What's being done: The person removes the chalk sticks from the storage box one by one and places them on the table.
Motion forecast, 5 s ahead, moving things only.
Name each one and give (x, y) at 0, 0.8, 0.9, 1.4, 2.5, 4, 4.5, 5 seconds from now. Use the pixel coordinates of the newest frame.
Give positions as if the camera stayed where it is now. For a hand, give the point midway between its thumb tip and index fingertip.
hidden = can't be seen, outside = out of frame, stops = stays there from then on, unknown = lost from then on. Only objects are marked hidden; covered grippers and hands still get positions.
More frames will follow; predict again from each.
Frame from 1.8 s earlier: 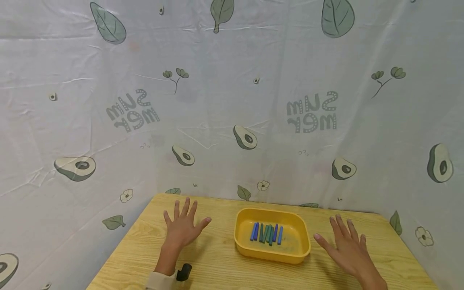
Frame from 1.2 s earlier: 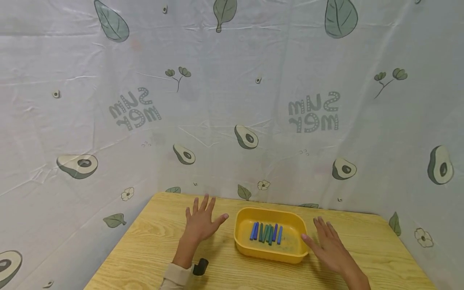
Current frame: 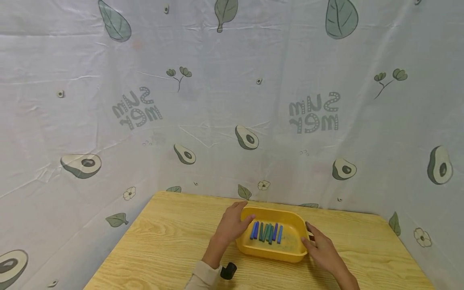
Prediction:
light blue chalk stick: (253, 230) (253, 230) (254, 229) (255, 226) (256, 234) (234, 210) (216, 213) (206, 220)
left hand: (255, 209) (265, 218) (265, 219) (261, 223) (261, 224) (238, 206) (220, 209) (209, 216)

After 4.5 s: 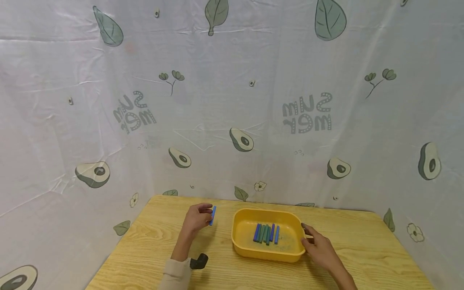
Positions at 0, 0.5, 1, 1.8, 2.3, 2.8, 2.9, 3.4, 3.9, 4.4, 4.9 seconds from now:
light blue chalk stick: (212, 216) (202, 223) (200, 230) (200, 233) stops
left hand: (217, 212) (206, 219) (202, 226) (203, 228) (209, 218) (224, 210) (227, 209) (247, 211) (260, 219) (262, 221) (262, 227)

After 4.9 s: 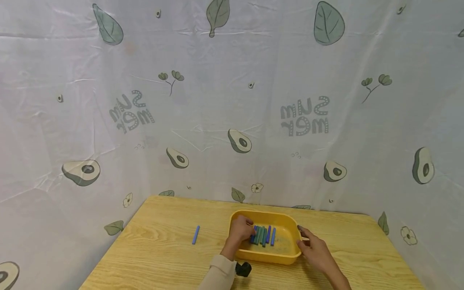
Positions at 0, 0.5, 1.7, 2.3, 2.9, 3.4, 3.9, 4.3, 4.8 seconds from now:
dark blue chalk stick: (253, 235) (253, 235) (253, 236) (254, 235) (254, 233) (254, 234) (252, 225) (244, 220) (231, 217)
left hand: (259, 228) (259, 229) (259, 229) (257, 229) (252, 229) (259, 230) (258, 222) (249, 216) (237, 214)

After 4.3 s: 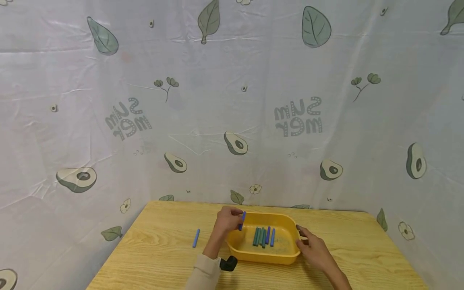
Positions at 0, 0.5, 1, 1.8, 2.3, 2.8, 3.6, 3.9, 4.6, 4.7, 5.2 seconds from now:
dark blue chalk stick: (242, 221) (230, 218) (215, 220) (194, 232) (193, 237) stops
left hand: (248, 217) (235, 216) (220, 216) (199, 227) (198, 231) (199, 229) (221, 217) (234, 215) (256, 219) (258, 219) (262, 225)

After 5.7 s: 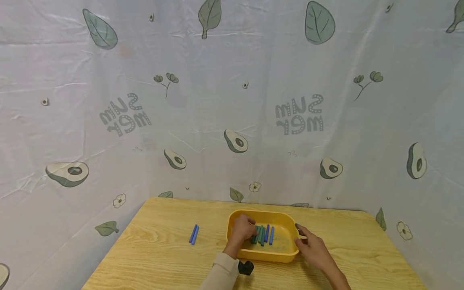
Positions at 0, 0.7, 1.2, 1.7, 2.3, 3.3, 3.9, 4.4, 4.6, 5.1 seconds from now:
teal green chalk stick: (254, 236) (253, 238) (253, 231) (250, 222) (233, 216) (203, 224) (192, 228) (190, 235) stops
left hand: (261, 227) (255, 233) (260, 227) (256, 218) (239, 213) (208, 219) (197, 225) (194, 229) stops

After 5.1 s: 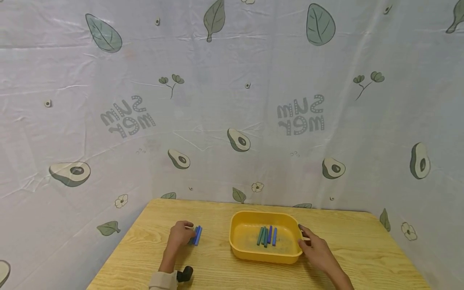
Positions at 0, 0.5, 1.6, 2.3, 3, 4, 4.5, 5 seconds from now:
left hand: (199, 230) (204, 222) (240, 213) (255, 215) (263, 221) (265, 231) stops

